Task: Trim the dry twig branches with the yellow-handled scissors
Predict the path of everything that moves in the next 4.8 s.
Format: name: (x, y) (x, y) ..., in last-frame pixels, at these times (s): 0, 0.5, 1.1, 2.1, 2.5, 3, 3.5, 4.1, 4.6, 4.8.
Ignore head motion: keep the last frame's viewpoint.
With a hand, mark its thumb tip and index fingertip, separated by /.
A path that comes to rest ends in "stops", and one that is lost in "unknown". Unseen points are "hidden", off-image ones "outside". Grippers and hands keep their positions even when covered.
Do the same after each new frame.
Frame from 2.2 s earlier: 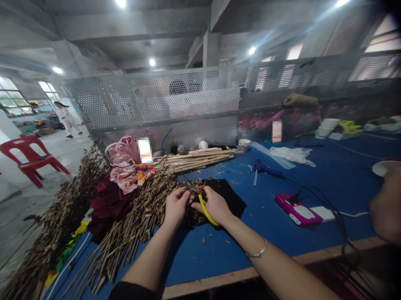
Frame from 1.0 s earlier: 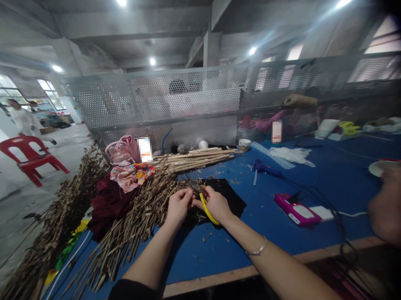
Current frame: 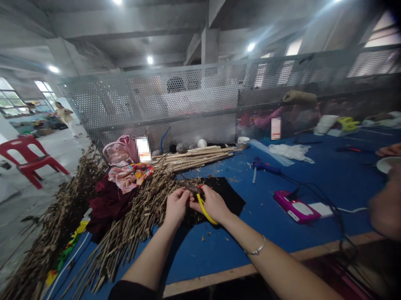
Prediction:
yellow-handled scissors: (199, 197) (200, 197) (199, 196) (199, 197) (199, 197) (200, 196) (198, 197) (198, 197) (203, 193) (206, 190)
left hand: (190, 190)/(191, 191) (191, 190)/(192, 194) (187, 188)/(187, 187) (188, 192)/(192, 195) (187, 190)/(190, 194) (187, 190)/(189, 190) (185, 192)/(189, 197) (184, 191)/(188, 197) (160, 182)/(159, 180) (170, 195)/(167, 194)
right hand: (192, 204)/(199, 191) (192, 205)/(199, 194) (192, 204)/(201, 193) (193, 205)/(199, 193) (192, 204)/(201, 197) (193, 204)/(201, 192) (192, 205)/(201, 196) (192, 206)/(201, 198) (197, 201)/(203, 189) (199, 196)/(204, 186)

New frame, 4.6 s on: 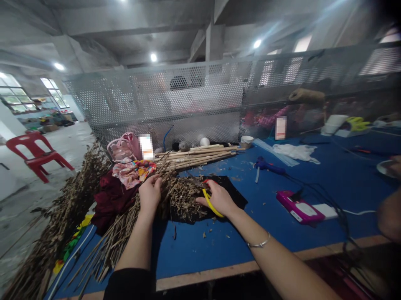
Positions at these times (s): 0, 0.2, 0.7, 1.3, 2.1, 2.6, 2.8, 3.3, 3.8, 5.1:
yellow-handled scissors: (205, 191) (208, 188) (208, 188) (208, 188) (207, 187) (210, 187) (207, 194) (214, 185) (224, 178) (214, 186)
bunch of dry branching twigs: hidden hidden hidden (166, 178) (164, 174) (190, 185) (192, 184) (196, 184) (202, 179) (197, 181)
left hand: (163, 179)/(162, 177) (172, 192)/(170, 191) (169, 189)/(168, 188) (161, 186)/(165, 181) (163, 174)/(166, 173) (189, 183)/(190, 183) (192, 184)/(194, 183) (190, 185)/(190, 181) (172, 184)/(174, 179) (195, 187)/(187, 178)
right hand: (199, 198)/(205, 187) (201, 193)/(207, 184) (202, 194)/(207, 187) (201, 194)/(206, 188) (202, 193)/(206, 186) (201, 192)/(205, 184) (197, 199)/(201, 193) (201, 190)/(206, 188) (210, 183)/(213, 184) (206, 188)/(209, 187)

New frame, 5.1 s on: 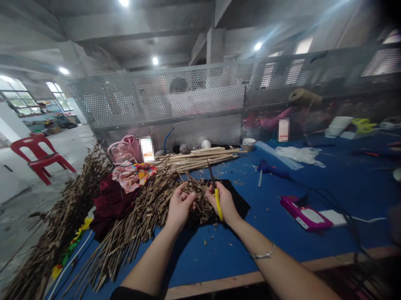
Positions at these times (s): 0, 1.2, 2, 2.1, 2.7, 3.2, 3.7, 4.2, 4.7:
yellow-handled scissors: (216, 191) (210, 198) (215, 188) (215, 188) (215, 189) (215, 189) (215, 188) (214, 189) (228, 181)
bunch of dry branching twigs: (198, 186) (195, 193) (197, 192) (197, 192) (197, 194) (197, 193) (197, 192) (196, 193) (208, 179)
left hand: (196, 192)/(187, 183) (190, 188)/(183, 181) (186, 186)/(181, 181) (185, 185)/(178, 178) (182, 184)/(182, 183) (179, 183)/(181, 181) (175, 182)/(181, 181) (182, 185)/(183, 187) (189, 194)/(189, 184)
right hand: (207, 193)/(210, 192) (201, 202)/(203, 200) (204, 196)/(208, 194) (203, 197)/(208, 195) (204, 198)/(206, 196) (205, 197)/(207, 195) (205, 198)/(207, 195) (204, 199)/(207, 197) (215, 186)/(220, 185)

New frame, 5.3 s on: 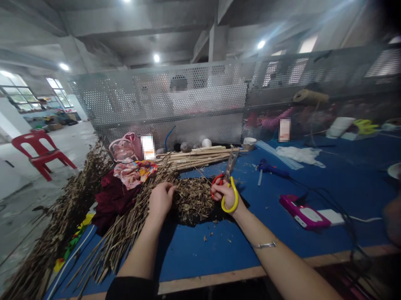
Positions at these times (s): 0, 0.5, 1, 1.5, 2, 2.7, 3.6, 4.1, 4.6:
yellow-handled scissors: (227, 180) (209, 195) (211, 189) (208, 192) (208, 192) (208, 193) stops
bunch of dry branching twigs: (206, 178) (196, 198) (196, 198) (198, 201) (200, 203) (201, 200) stops
left hand: (175, 186)/(174, 187) (193, 188)/(195, 186) (193, 188)/(193, 187) (199, 194)/(200, 194) (202, 198)/(203, 198) (200, 197)/(202, 197) (199, 195)/(200, 197) (198, 194)/(198, 195) (199, 194)/(202, 197)
right hand: (215, 185)/(219, 184) (201, 201)/(204, 199) (203, 196)/(208, 191) (199, 201)/(204, 188) (199, 201)/(204, 189) (200, 203)/(205, 191) (200, 202)/(205, 190) (200, 200)/(207, 195) (198, 204)/(203, 190)

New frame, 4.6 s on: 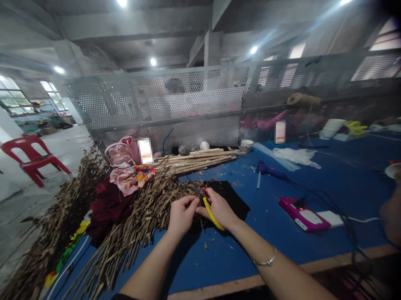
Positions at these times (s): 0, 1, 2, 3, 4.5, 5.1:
yellow-handled scissors: (204, 198) (203, 199) (203, 199) (208, 197) (209, 212) (204, 191)
bunch of dry branching twigs: (198, 205) (196, 202) (194, 200) (178, 193) (200, 216) (197, 193)
left hand: (198, 200)/(201, 202) (196, 198)/(200, 204) (194, 198)/(196, 200) (179, 193)/(181, 192) (201, 215)/(198, 205) (199, 197)/(197, 191)
right hand: (198, 209)/(202, 195) (197, 209)/(202, 197) (196, 209)/(202, 195) (203, 200)/(208, 194) (202, 219)/(206, 206) (199, 200)/(204, 191)

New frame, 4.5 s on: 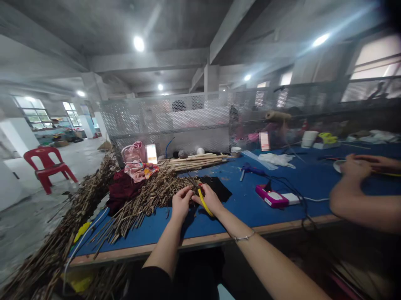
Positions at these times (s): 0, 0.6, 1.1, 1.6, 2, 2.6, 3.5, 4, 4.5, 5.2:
yellow-handled scissors: (200, 193) (196, 177) (214, 182) (204, 187) (210, 191) (203, 181) (197, 187) stops
bunch of dry branching twigs: (192, 193) (190, 177) hidden hidden hidden hidden hidden hidden hidden hidden
thin dry twig: hidden hidden hidden hidden hidden (182, 174) (190, 185) stops
left hand: (192, 190)/(191, 186) (191, 179)/(191, 177) (196, 201)/(195, 205) (187, 202)/(186, 205) (179, 203)/(177, 206) (180, 178)/(182, 182) (191, 184)/(192, 185) (192, 186)/(193, 188) (191, 185)/(192, 187) (191, 185)/(191, 185)
right hand: (194, 197)/(198, 188) (192, 183)/(197, 179) (211, 190)/(215, 192) (204, 197)/(204, 195) (218, 197)/(216, 194) (199, 184)/(205, 187) (191, 193)/(196, 184) stops

